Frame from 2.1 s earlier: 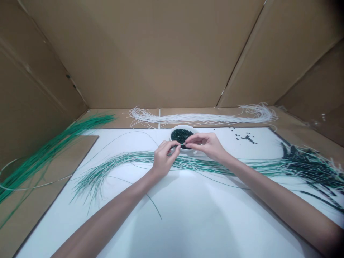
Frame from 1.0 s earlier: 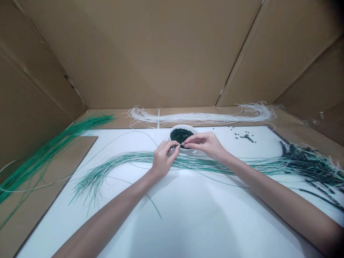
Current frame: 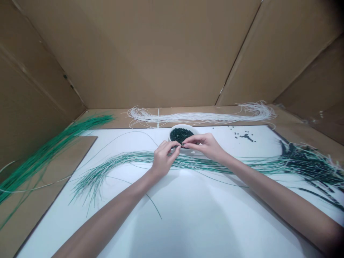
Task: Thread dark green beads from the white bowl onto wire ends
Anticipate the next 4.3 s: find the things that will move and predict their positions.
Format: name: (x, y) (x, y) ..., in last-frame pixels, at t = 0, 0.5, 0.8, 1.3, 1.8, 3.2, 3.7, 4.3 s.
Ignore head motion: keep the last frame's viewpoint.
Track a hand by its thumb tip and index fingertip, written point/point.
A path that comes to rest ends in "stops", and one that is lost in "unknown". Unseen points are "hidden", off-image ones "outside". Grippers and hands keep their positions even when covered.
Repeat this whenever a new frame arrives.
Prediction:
green and white wire strand with beads: (181, 145) (181, 145) (181, 146) (182, 145) (189, 133) (193, 133) (192, 126) (188, 124)
left hand: (179, 148)/(180, 147) (180, 148)/(181, 147) (180, 148)/(181, 145) (180, 149)/(181, 146) (188, 136)/(187, 137) (193, 137)/(192, 138) (191, 140)/(188, 127) (173, 129)/(172, 132)
right hand: (185, 146)/(183, 145) (185, 146)/(183, 145) (185, 146)/(182, 146) (187, 145)/(185, 147) (195, 134)/(192, 136) (197, 134)/(194, 137) (201, 128)/(200, 131) (210, 120)/(209, 123)

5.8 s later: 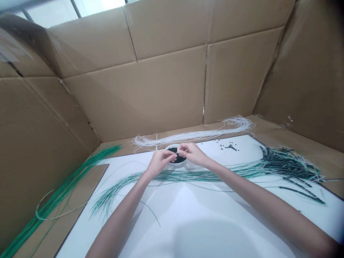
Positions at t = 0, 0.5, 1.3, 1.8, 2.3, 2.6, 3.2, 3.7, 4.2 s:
green and white wire strand with beads: (177, 153) (176, 148) (174, 150) (173, 151) (175, 150) (176, 150) (176, 150) (173, 147) (173, 153)
left hand: (176, 156)/(177, 157) (174, 151)/(175, 153) (174, 153)/(177, 154) (174, 154)/(177, 156) (174, 151)/(176, 144) (176, 153)/(176, 146) (173, 152)/(176, 145) (166, 151)/(167, 158) (168, 153)/(171, 159)
right hand: (180, 152)/(180, 154) (181, 142)/(179, 145) (176, 151)/(173, 152) (176, 155)/(171, 152) (179, 151)/(175, 151) (178, 151)/(175, 150) (179, 149)/(179, 152) (184, 142)/(184, 143) (179, 152)/(177, 147)

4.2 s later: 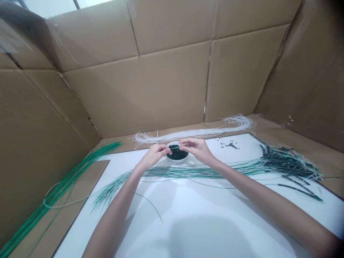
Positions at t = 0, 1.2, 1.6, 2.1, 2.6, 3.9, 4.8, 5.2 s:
green and white wire strand with beads: (174, 149) (190, 157) (186, 169) hidden hidden hidden hidden hidden
green and white wire strand: hidden hidden hidden (145, 144) (132, 150) (136, 111) (146, 140) (171, 153)
left hand: (169, 149)/(172, 155) (137, 157)/(137, 156) (137, 165)/(135, 166) (139, 146)/(139, 145) (108, 161)/(103, 160) (125, 122)/(127, 123) (155, 147)/(157, 153) (174, 169)/(180, 162)
right hand: (181, 148)/(179, 144) (278, 158)/(272, 159) (276, 159)/(270, 159) (220, 143)/(217, 145) (157, 149)/(158, 146) (149, 110)/(149, 114) (149, 139)/(146, 146) (167, 154)/(162, 149)

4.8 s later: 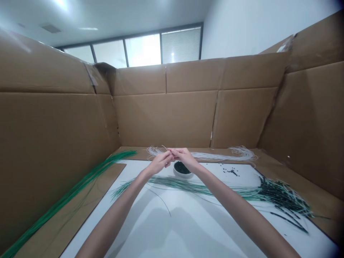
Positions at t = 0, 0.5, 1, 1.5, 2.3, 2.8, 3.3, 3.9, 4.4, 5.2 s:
green and white wire strand: (168, 150) (184, 161) (182, 160) (182, 161) (178, 146) (164, 160) (185, 159) (186, 161) (187, 161) (176, 164)
left hand: (173, 156)/(172, 161) (185, 172)/(189, 170) (181, 165)/(183, 169) (180, 165)/(180, 163) (106, 147)/(105, 148) (149, 154)/(148, 149) (184, 160)/(187, 162) (185, 162)/(187, 164) (185, 161)/(186, 164) (176, 165)/(177, 166)
right hand: (171, 149)/(167, 154) (181, 161)/(178, 158) (185, 155)/(182, 155) (186, 153)/(184, 154) (270, 142)/(270, 141) (183, 154)/(183, 155) (184, 159)/(183, 163) (189, 159)/(187, 158) (189, 160)/(188, 159) (183, 172)/(180, 173)

